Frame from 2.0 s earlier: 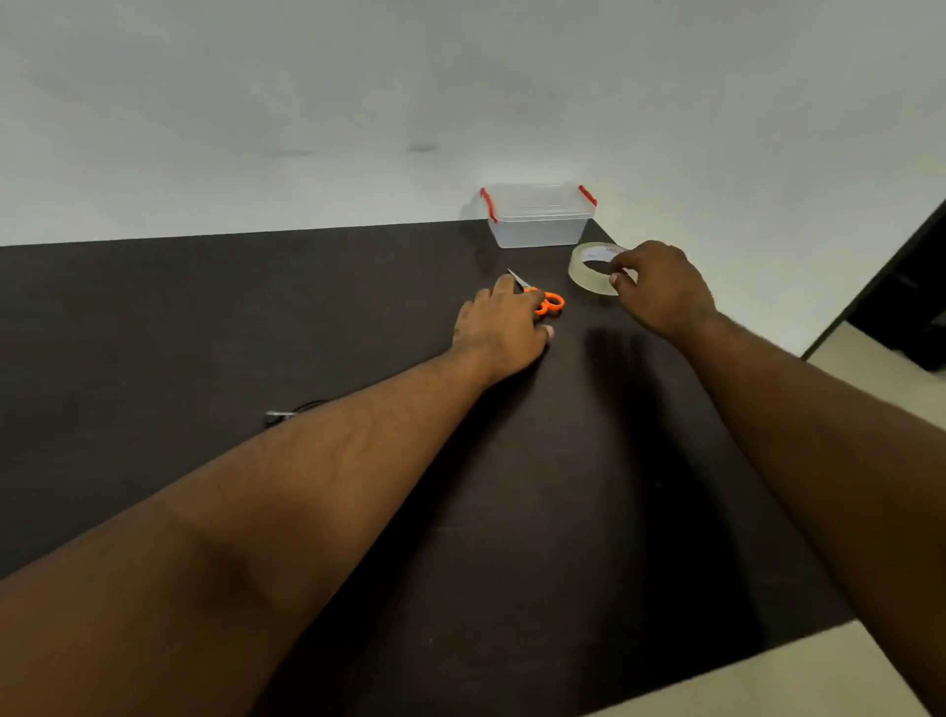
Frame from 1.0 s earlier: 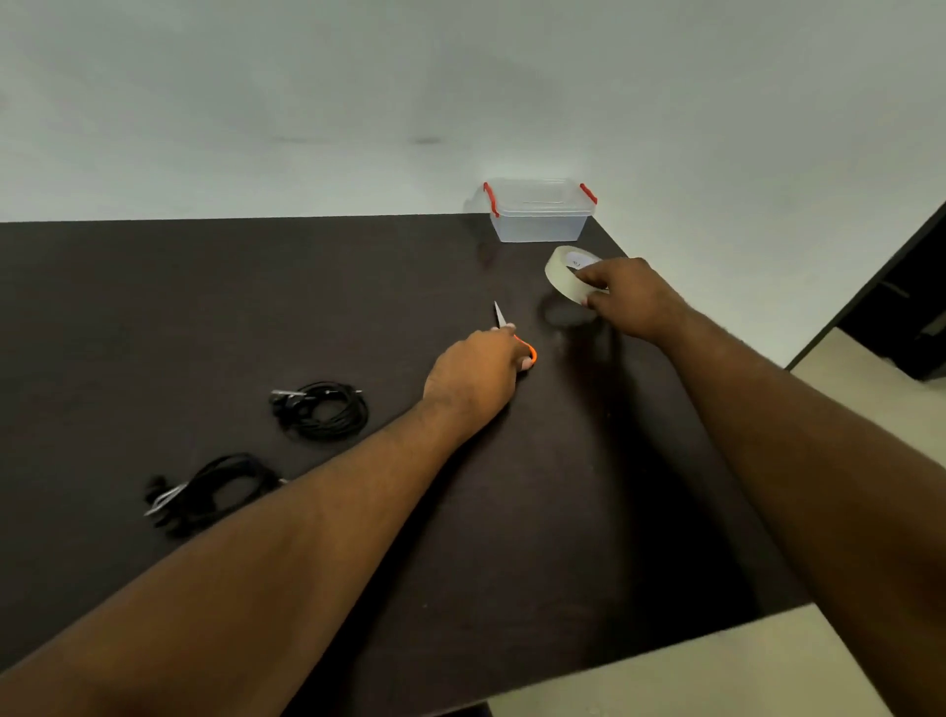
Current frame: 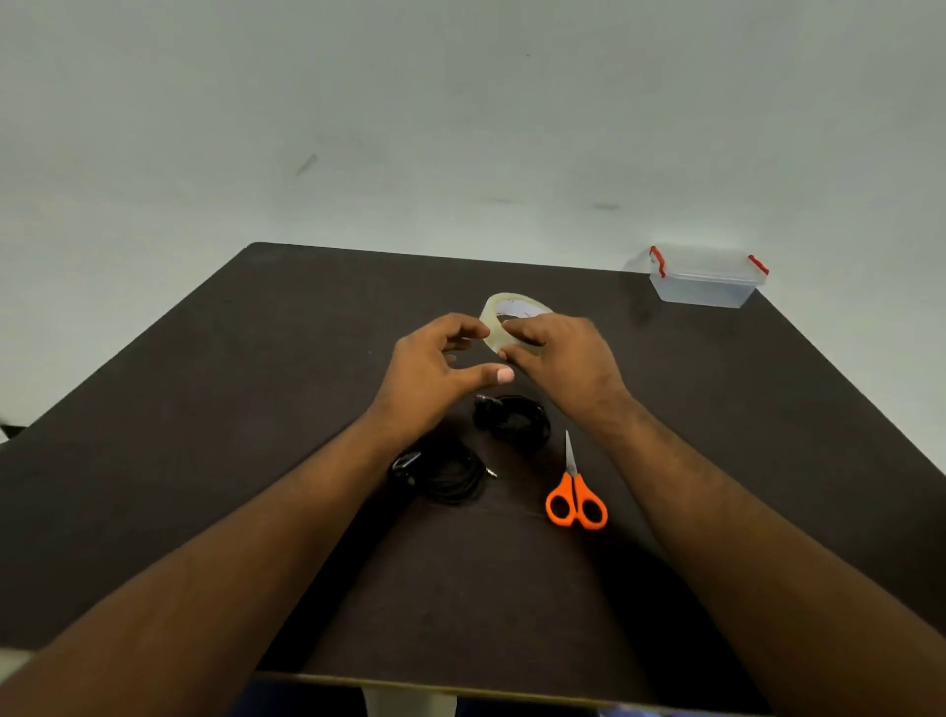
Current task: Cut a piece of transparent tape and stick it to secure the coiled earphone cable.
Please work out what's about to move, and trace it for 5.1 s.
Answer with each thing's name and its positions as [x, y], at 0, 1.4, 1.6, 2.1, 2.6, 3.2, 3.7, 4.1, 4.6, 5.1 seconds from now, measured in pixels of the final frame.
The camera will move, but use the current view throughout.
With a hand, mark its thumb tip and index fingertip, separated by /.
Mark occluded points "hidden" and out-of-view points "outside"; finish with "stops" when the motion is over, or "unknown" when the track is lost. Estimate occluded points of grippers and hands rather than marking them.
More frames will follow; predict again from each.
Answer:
roll of transparent tape: [514, 322] [461, 344] [466, 343] [468, 344] [469, 347] [483, 309] [475, 309] [472, 317] [471, 332] [481, 336]
left hand: [514, 375]/[493, 331] [467, 342]/[450, 297] [463, 349]/[458, 333] [459, 360]/[461, 346] [477, 354]/[463, 353] [456, 333]/[448, 325] [440, 342]/[448, 343] [437, 348]/[446, 348] [442, 356]/[448, 351] [437, 364]/[440, 360]
right hand: [504, 343]/[499, 318] [484, 351]/[462, 329] [481, 356]/[461, 339] [484, 356]/[463, 343] [478, 359]/[464, 344] [475, 341]/[471, 318] [464, 347]/[458, 331] [475, 345]/[464, 325] [487, 329]/[483, 332] [472, 343]/[505, 345]

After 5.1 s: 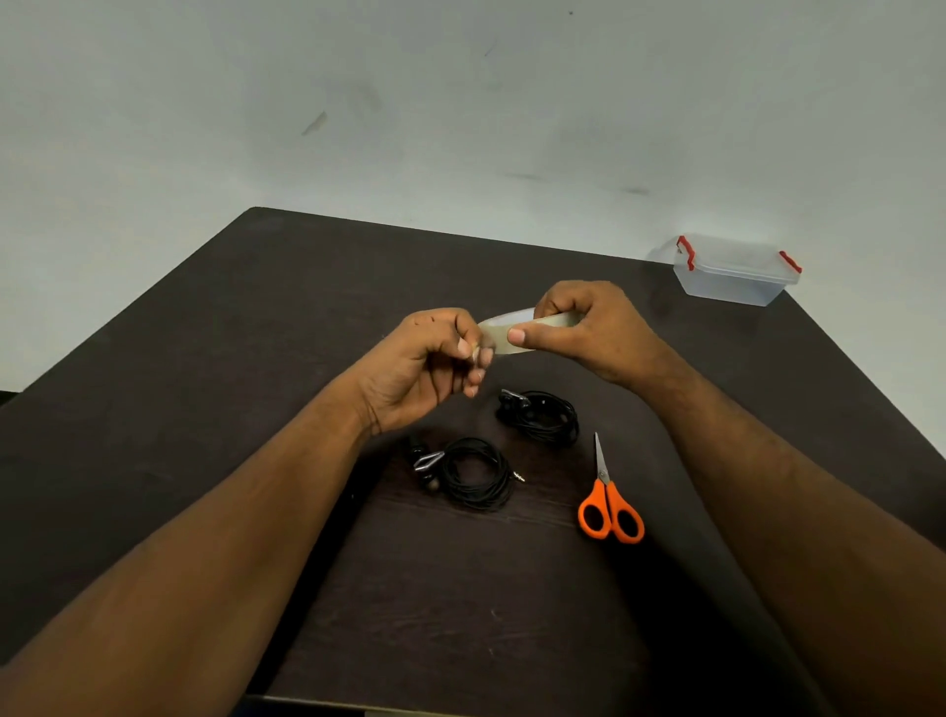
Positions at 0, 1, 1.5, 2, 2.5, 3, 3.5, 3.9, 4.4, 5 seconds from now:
orange-handled scissors: [606, 495] [606, 495] [606, 495] [606, 495] [606, 495] [606, 495] [606, 495] [606, 495] [651, 489] [673, 489]
roll of transparent tape: [519, 330] [531, 317] [558, 319] [591, 326] [544, 292] [567, 305] [564, 328] [545, 324] stops
left hand: [468, 358]/[473, 354] [486, 332]/[456, 292] [457, 323]/[444, 297] [466, 334]/[459, 328] [509, 369]/[508, 318] [485, 361]/[479, 357] [442, 354]/[439, 350] [445, 358]/[440, 353] [448, 359]/[441, 360] [455, 367]/[438, 368]
right hand: [506, 336]/[539, 339] [502, 317]/[555, 326] [558, 319]/[586, 329] [593, 348]/[613, 346] [551, 321]/[564, 306] [573, 328]/[587, 313] [577, 368]/[594, 353] [576, 363]/[575, 341] [616, 453]/[623, 435] [668, 501]/[717, 491]

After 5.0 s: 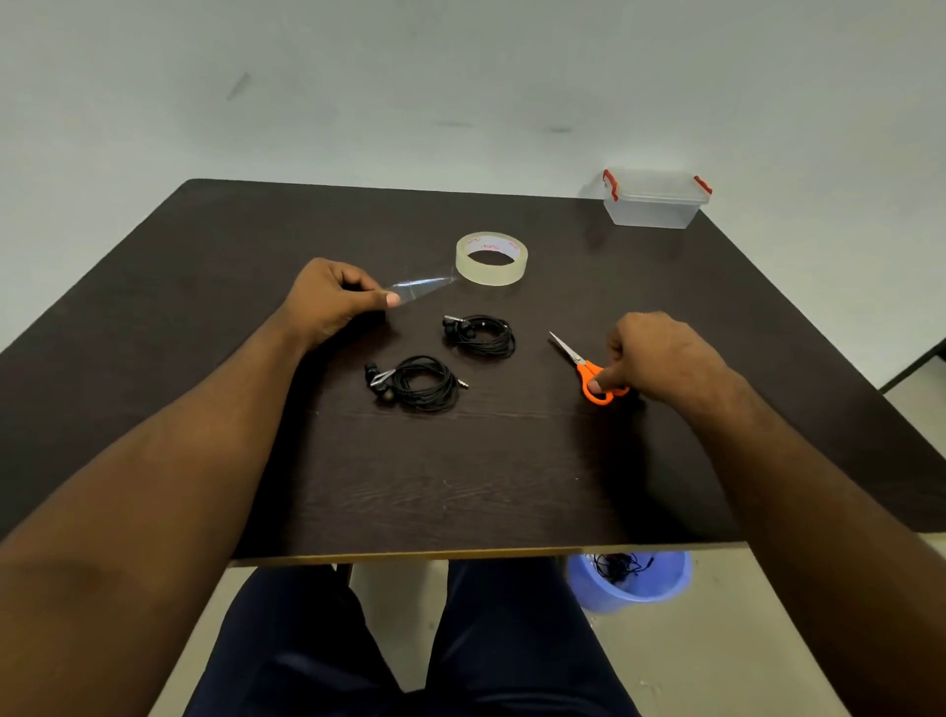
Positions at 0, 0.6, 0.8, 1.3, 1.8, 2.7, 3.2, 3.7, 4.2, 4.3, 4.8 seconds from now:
orange-handled scissors: [588, 373] [571, 323] [515, 245] [448, 254] [408, 278] [402, 285] [380, 305] [366, 318] stops
small piece of clear tape: hidden hidden hidden hidden hidden [375, 262] [330, 241] [360, 262] [396, 266] [398, 283] [425, 268]
left hand: [399, 298]/[385, 302] [393, 288]/[377, 299] [390, 289]/[378, 298] [380, 263]/[378, 266] [364, 255]/[369, 259] [362, 263]/[371, 263] [323, 242]/[333, 249] [354, 265]/[359, 272] [388, 268]/[385, 277] [399, 283]/[394, 294] [398, 292]/[387, 304]
right hand: [590, 388]/[625, 371] [586, 337]/[592, 339] [520, 278]/[505, 276] [449, 230]/[444, 305] [397, 265]/[415, 320] [389, 294]/[413, 321] [390, 310]/[407, 294] [382, 340]/[385, 327] [384, 250]/[368, 227] [384, 276]/[373, 259] [430, 272]/[444, 271]

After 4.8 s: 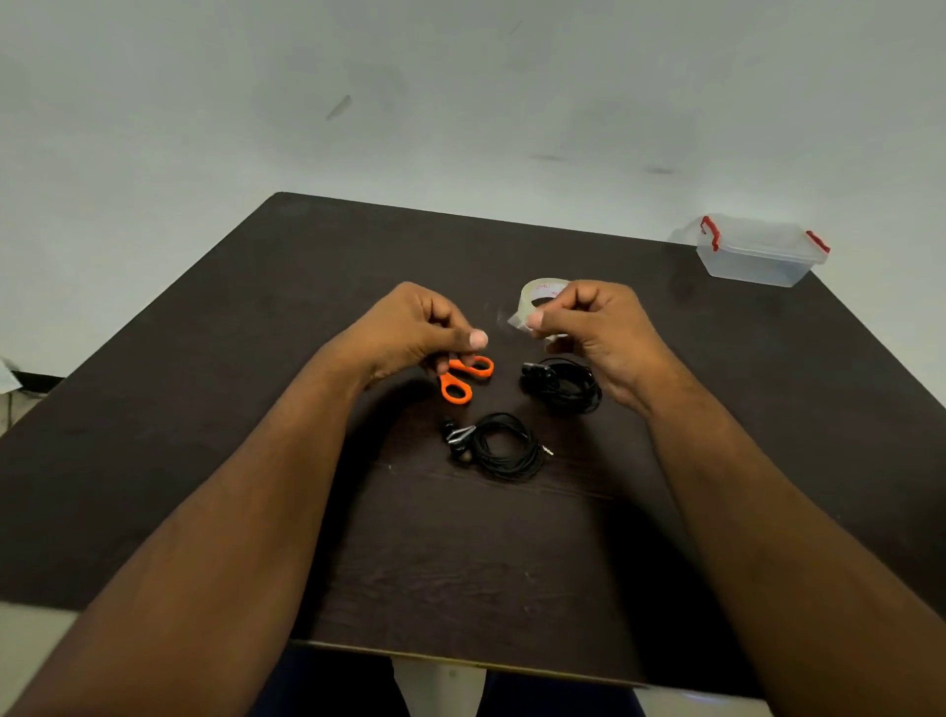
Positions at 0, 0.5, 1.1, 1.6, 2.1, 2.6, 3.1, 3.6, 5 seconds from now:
coiled black earphones: [500, 445] [505, 450] [512, 455] [510, 363] [519, 353] [520, 352] [524, 347] [526, 342] [516, 360]
small piece of clear tape: [520, 319] [532, 347] [527, 348] [542, 344] [521, 350] [521, 340] [531, 337] [531, 334] [515, 349]
left hand: [489, 343]/[473, 353] [501, 435]/[506, 416] [503, 415]/[496, 411] [514, 340]/[511, 336] [518, 322]/[515, 316] [520, 320]/[519, 308] [529, 326]/[524, 312] [525, 324]/[521, 312] [512, 334]/[515, 327]
right hand: [525, 324]/[542, 326] [536, 349]/[559, 362] [530, 352]/[547, 361] [542, 343]/[573, 362] [534, 358]/[550, 368] [522, 333]/[542, 350] [525, 329]/[555, 344] [528, 330]/[557, 346] [518, 345]/[526, 321]

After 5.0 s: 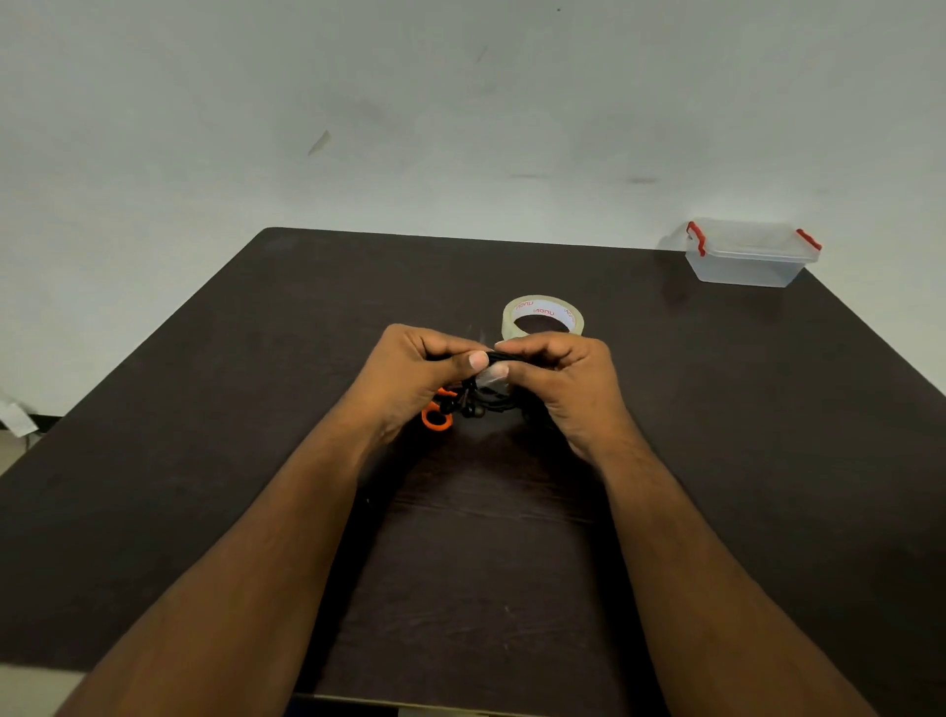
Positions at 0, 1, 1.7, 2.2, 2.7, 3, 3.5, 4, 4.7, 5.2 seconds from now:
small piece of clear tape: [489, 373] [484, 353] [491, 354] [487, 342] [491, 360] [490, 354] [486, 364] [489, 357] [498, 359] [495, 347]
left hand: [484, 358]/[489, 350] [484, 351]/[465, 329] [495, 359]/[498, 353] [496, 361]/[496, 320] [490, 352]/[497, 373] [483, 344]/[492, 362] [481, 344]/[490, 379] [485, 346]/[504, 367] [508, 375]/[497, 312] [485, 349]/[497, 331]
right hand: [492, 368]/[497, 344] [489, 372]/[498, 343] [500, 354]/[496, 339] [504, 365]/[502, 326] [506, 361]/[502, 347] [494, 367]/[498, 356] [507, 360]/[507, 340] [499, 360]/[500, 352] [506, 358]/[529, 352] [503, 348]/[521, 332]

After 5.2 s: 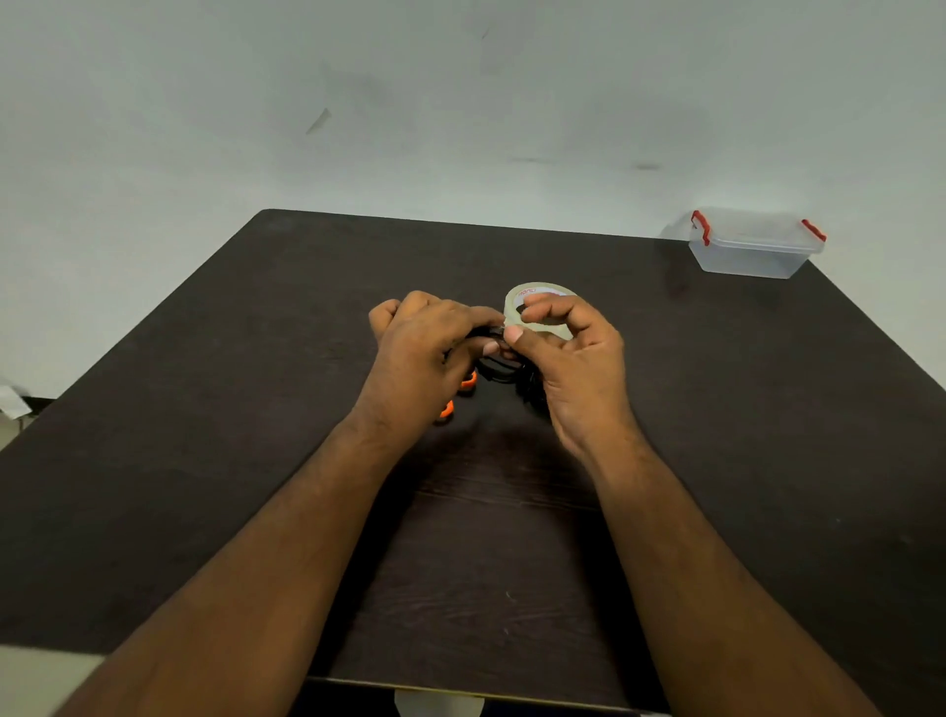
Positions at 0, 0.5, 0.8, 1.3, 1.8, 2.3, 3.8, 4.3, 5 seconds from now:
orange-handled scissors: [449, 405] [449, 405] [449, 405] [449, 405] [449, 405] [449, 405] [449, 405] [445, 377] [476, 322]
roll of transparent tape: [541, 306] [541, 306] [541, 306] [541, 306] [541, 306] [530, 308] [514, 308] [507, 303] [507, 303]
coiled black earphones: [503, 358] [498, 363] [515, 368] [511, 435] [518, 456] stops
small piece of clear tape: [501, 333] [496, 342] [511, 356] [511, 452] [539, 480] stops
left hand: [489, 336]/[502, 317] [478, 343]/[495, 330] [505, 352]/[510, 337] [458, 365]/[493, 347] [433, 341]/[460, 333] [457, 327]/[454, 288] [417, 339]/[416, 333] [419, 337]/[418, 333] [410, 313]/[426, 314]
right hand: [507, 334]/[525, 318] [504, 343]/[497, 340] [515, 360]/[514, 354] [521, 466]/[521, 447] [559, 343]/[559, 343] [522, 330]/[514, 313] [527, 322]/[514, 305] [463, 389]/[488, 381] [456, 344]/[495, 351]

